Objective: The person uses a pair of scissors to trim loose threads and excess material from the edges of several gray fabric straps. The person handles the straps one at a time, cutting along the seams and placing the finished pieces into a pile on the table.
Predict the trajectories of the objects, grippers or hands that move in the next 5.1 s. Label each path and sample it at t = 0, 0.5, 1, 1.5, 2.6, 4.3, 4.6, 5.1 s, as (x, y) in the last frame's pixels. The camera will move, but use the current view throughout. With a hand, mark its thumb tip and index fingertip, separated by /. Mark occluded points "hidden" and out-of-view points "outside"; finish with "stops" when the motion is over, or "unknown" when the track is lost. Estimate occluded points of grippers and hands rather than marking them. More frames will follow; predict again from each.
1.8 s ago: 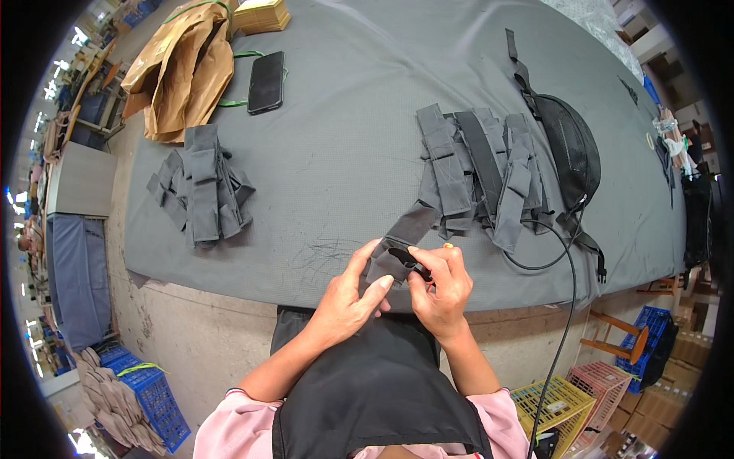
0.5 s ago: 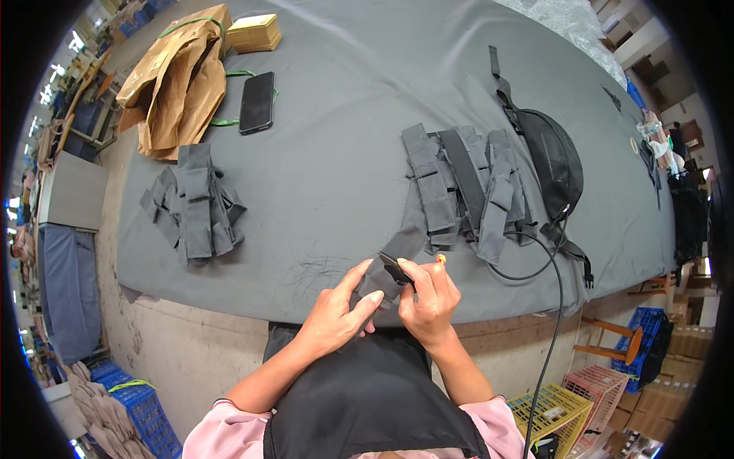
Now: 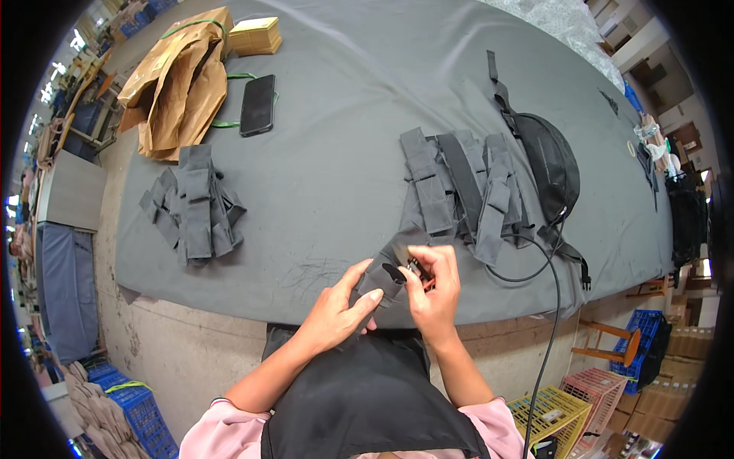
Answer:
gray fabric strap: (387, 269) (333, 243) (328, 232) (324, 231) (328, 243) (329, 249) (354, 249) (338, 236)
black thread snips: (413, 267) (399, 292) (386, 314) hidden (388, 307) (383, 294) (390, 300) (405, 297)
left hand: (381, 292)/(374, 263) (327, 235)/(338, 231) (320, 216)/(327, 212) (310, 216)/(324, 215) (308, 231)/(330, 228) (321, 235)/(326, 224) (344, 237)/(351, 232) (332, 236)/(335, 211)
right hand: (405, 273)/(414, 250) (389, 293)/(393, 279) (371, 316)/(375, 299) (356, 323)/(353, 306) (369, 312)/(382, 290) (353, 308)/(361, 310) (373, 315)/(376, 313) (376, 301)/(375, 291)

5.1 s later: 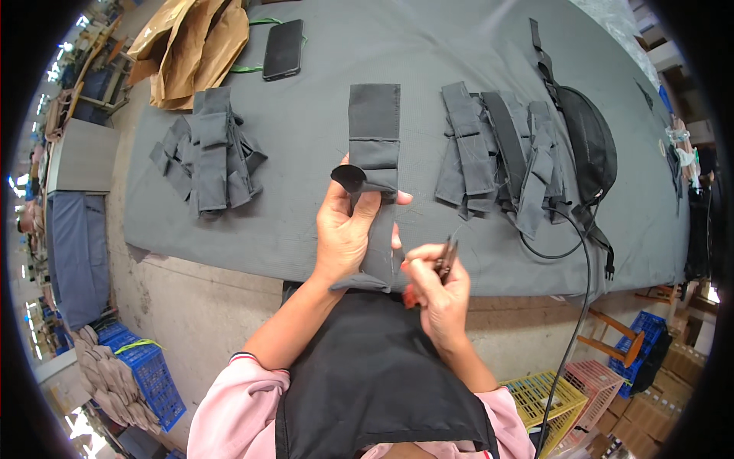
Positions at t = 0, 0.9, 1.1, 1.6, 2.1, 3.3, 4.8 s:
gray fabric strap: (378, 187) (367, 191) (368, 192) (375, 196) (374, 198) (372, 197) (395, 216)
black thread snips: (444, 263) (404, 292) (403, 291) (406, 293) (426, 283) (412, 294) (423, 262)
left hand: (373, 187)/(375, 160) (358, 181)/(368, 176) (360, 183)/(369, 177) (366, 185)/(377, 179) (365, 187)/(375, 181) (373, 211)/(342, 159) (384, 255)/(373, 231)
right hand: (412, 265)/(411, 253) (391, 304)/(393, 276) (391, 303)/(392, 277) (388, 300)/(390, 277) (409, 291)/(414, 266) (384, 301)/(389, 274) (389, 261)/(396, 262)

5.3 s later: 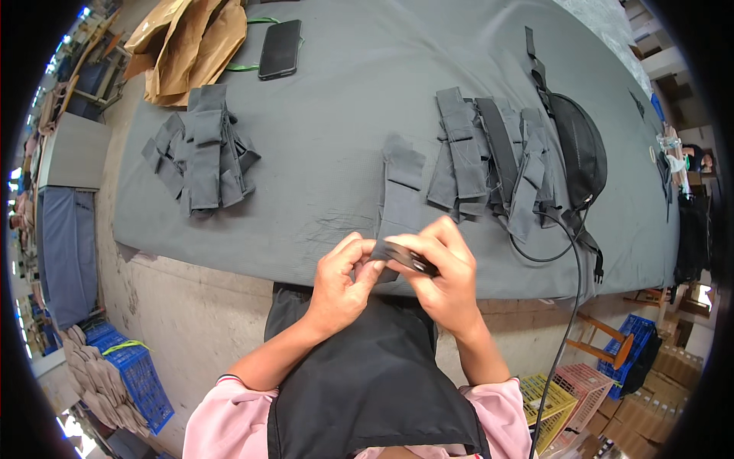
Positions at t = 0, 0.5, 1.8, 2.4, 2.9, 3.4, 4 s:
gray fabric strap: (401, 210) (396, 201) (395, 201) (401, 211) (413, 204) (409, 222) (399, 232)
black thread snips: (412, 259) (439, 248) (418, 255) (419, 258) (436, 238) (449, 233) (431, 228)
left hand: (381, 263)/(382, 254) (377, 258)/(379, 249) (377, 253)/(378, 247) (381, 257)/(387, 249) (387, 282)/(383, 261) (394, 271)/(378, 270) (401, 287)/(381, 267)
right hand: (399, 260)/(400, 243) (413, 249)/(423, 252) (417, 265)/(420, 241) (418, 266)/(420, 246) (407, 241)/(433, 198) (434, 231)/(433, 237) (415, 229)/(410, 234)

